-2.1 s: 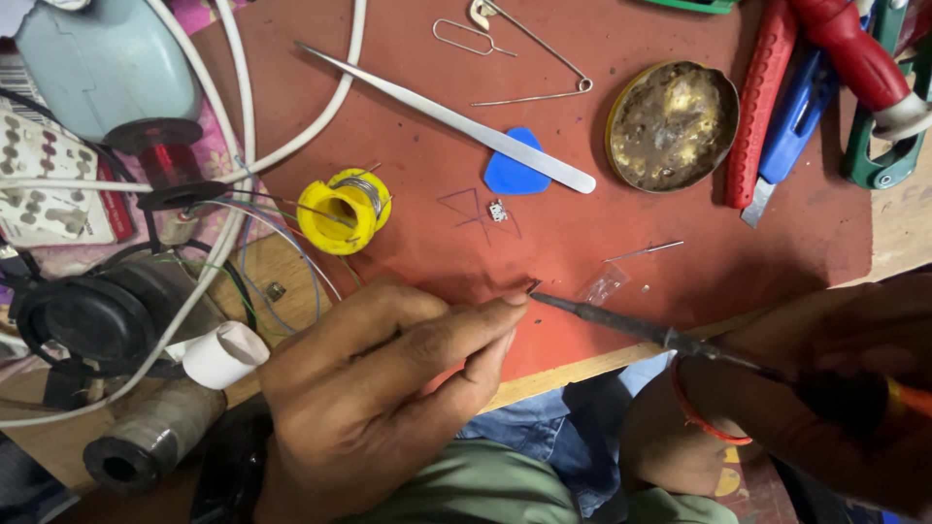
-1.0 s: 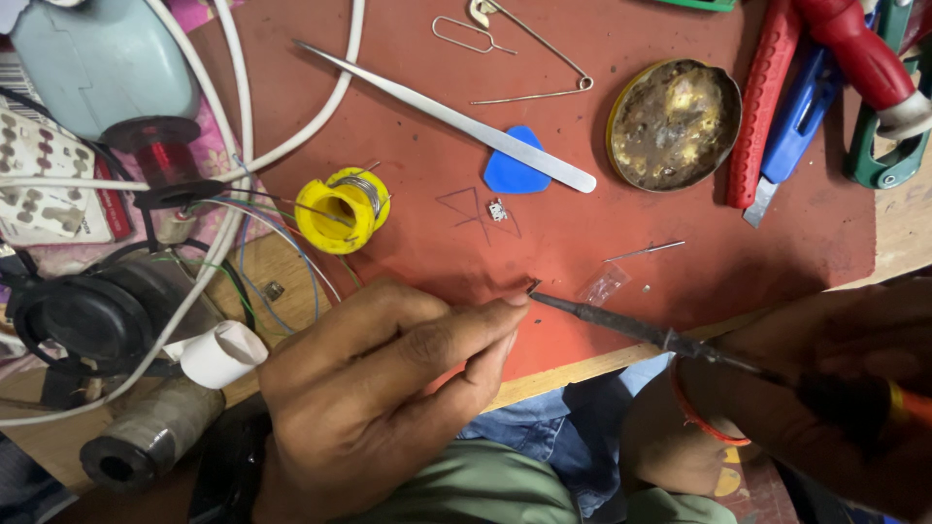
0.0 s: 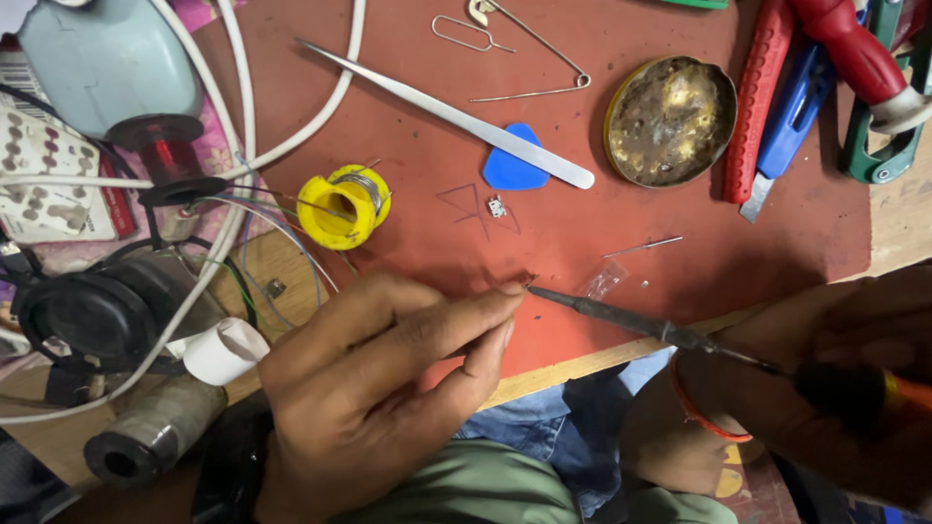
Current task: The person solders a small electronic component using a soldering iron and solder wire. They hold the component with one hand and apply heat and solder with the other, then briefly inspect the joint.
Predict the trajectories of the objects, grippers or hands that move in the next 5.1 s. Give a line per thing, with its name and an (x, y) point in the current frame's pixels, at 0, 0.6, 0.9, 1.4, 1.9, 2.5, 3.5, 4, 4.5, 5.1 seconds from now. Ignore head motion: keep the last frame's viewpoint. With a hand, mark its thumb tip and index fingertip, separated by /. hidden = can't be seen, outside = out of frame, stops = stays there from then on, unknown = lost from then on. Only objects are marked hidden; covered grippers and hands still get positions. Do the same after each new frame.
small circuit board with connector: (524, 282) (530, 285) (530, 283) (522, 284) (522, 283) (525, 289) (524, 287) (520, 284) (519, 283) (570, 351)
left hand: (496, 330)/(500, 283) (502, 333)/(508, 292) (499, 331)/(510, 294) (496, 316)/(495, 268) (494, 318)/(492, 275) (495, 327)/(491, 304) (499, 332)/(496, 303) (493, 321)/(489, 290) (488, 318)/(487, 285) (529, 393)/(538, 379)

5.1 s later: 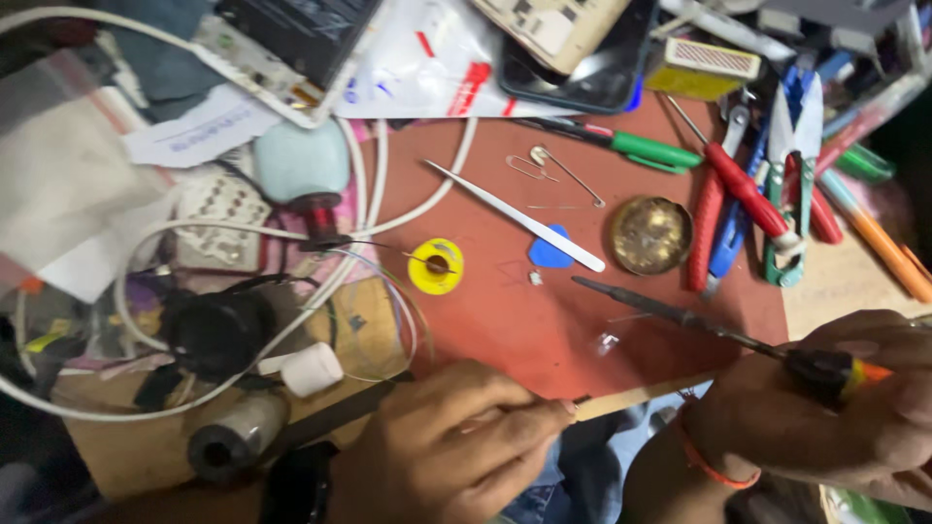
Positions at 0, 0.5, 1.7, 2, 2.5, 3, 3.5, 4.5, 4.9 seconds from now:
soldering iron with orange and yellow handle: (801, 362) (690, 304) (650, 277) (652, 276) (855, 378) (775, 447) stops
small circuit board with connector: (578, 400) (578, 400) (578, 396) (578, 395) (545, 337) stops
left hand: (543, 435)/(554, 419) (559, 431)/(560, 411) (557, 426)/(557, 407) (554, 425)/(559, 405) (524, 371)/(535, 338) (521, 372)/(528, 335) (527, 375)/(529, 340) stops
right hand: outside/(856, 372) (792, 283)/(785, 291) (718, 249)/(750, 273) (724, 261)/(753, 289) (858, 385)/(856, 409) (828, 442)/(823, 462) (806, 417)/(828, 444) (788, 431)/(801, 450) (763, 433)/(794, 450)

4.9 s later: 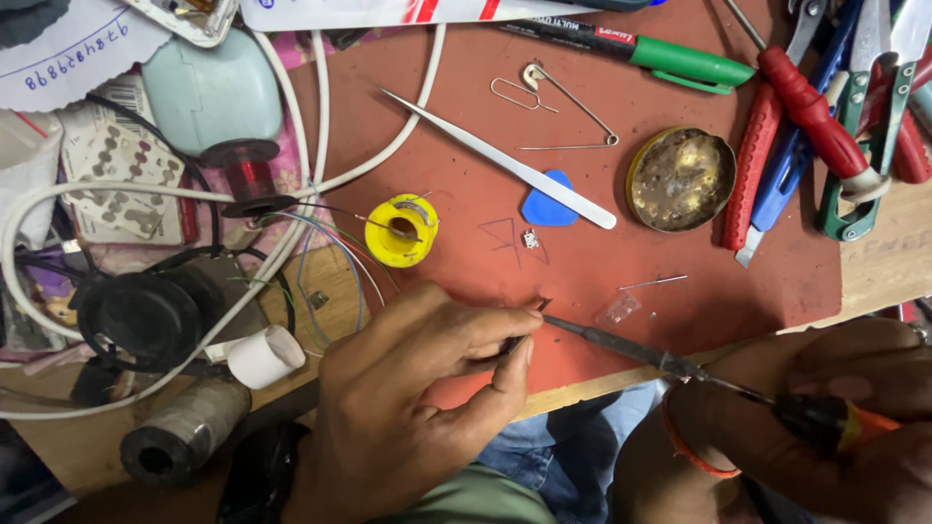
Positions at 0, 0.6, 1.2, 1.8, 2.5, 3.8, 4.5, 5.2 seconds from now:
left hand: (524, 346)/(523, 309) (524, 346)/(521, 310) (519, 345)/(518, 312) (506, 336)/(510, 297) (517, 353)/(519, 322) (517, 350)/(519, 311) (503, 344)/(508, 311) (514, 346)/(516, 312)
right hand: (784, 390)/(817, 407) (750, 386)/(807, 410) (703, 407)/(765, 413) (706, 418)/(773, 410) (711, 436)/(773, 409) (707, 429)/(766, 387) (707, 441)/(761, 394) unknown

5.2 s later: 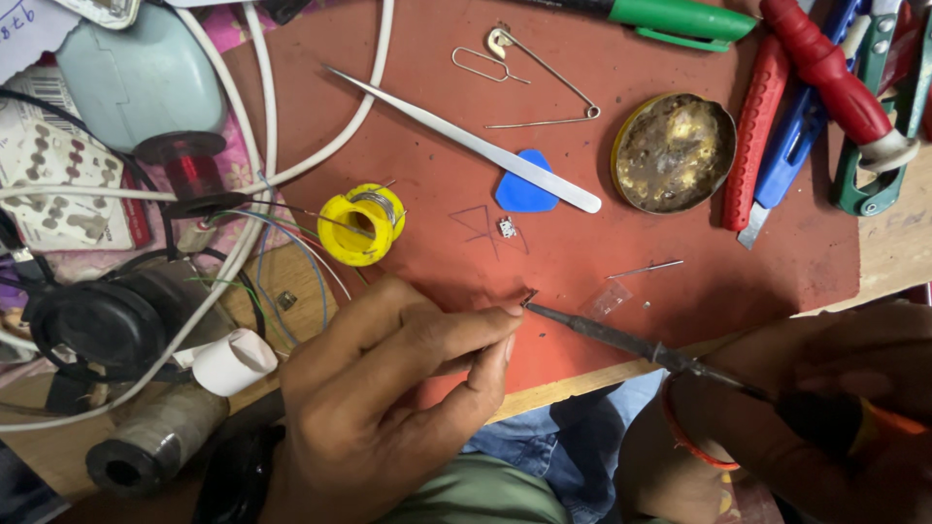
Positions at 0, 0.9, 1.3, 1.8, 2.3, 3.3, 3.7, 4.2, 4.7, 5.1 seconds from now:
left hand: (501, 339)/(500, 303) (484, 326)/(489, 291) (480, 325)/(478, 295) (488, 334)/(489, 294) (493, 327)/(492, 287) (503, 331)/(498, 300) (506, 329)/(501, 298) (506, 331)/(500, 299) (503, 327)/(501, 293) (490, 325)/(489, 287)

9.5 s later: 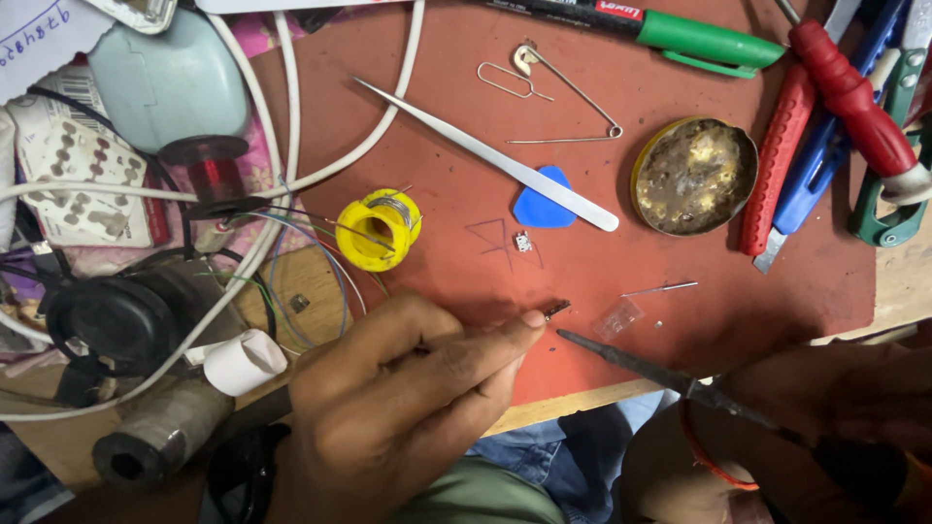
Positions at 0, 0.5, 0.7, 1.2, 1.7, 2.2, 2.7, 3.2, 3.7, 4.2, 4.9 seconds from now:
small circuit board with connector: (553, 309) (550, 306) (548, 310) (546, 309) (548, 314) (558, 347) (568, 347) stops
left hand: (508, 353)/(523, 312) (511, 344)/(522, 301) (510, 344)/(519, 297) (510, 338)/(516, 295) (507, 354)/(512, 321) (512, 407)/(531, 371) (514, 405)/(528, 375) (515, 408)/(533, 376) (515, 399)/(534, 376) stops

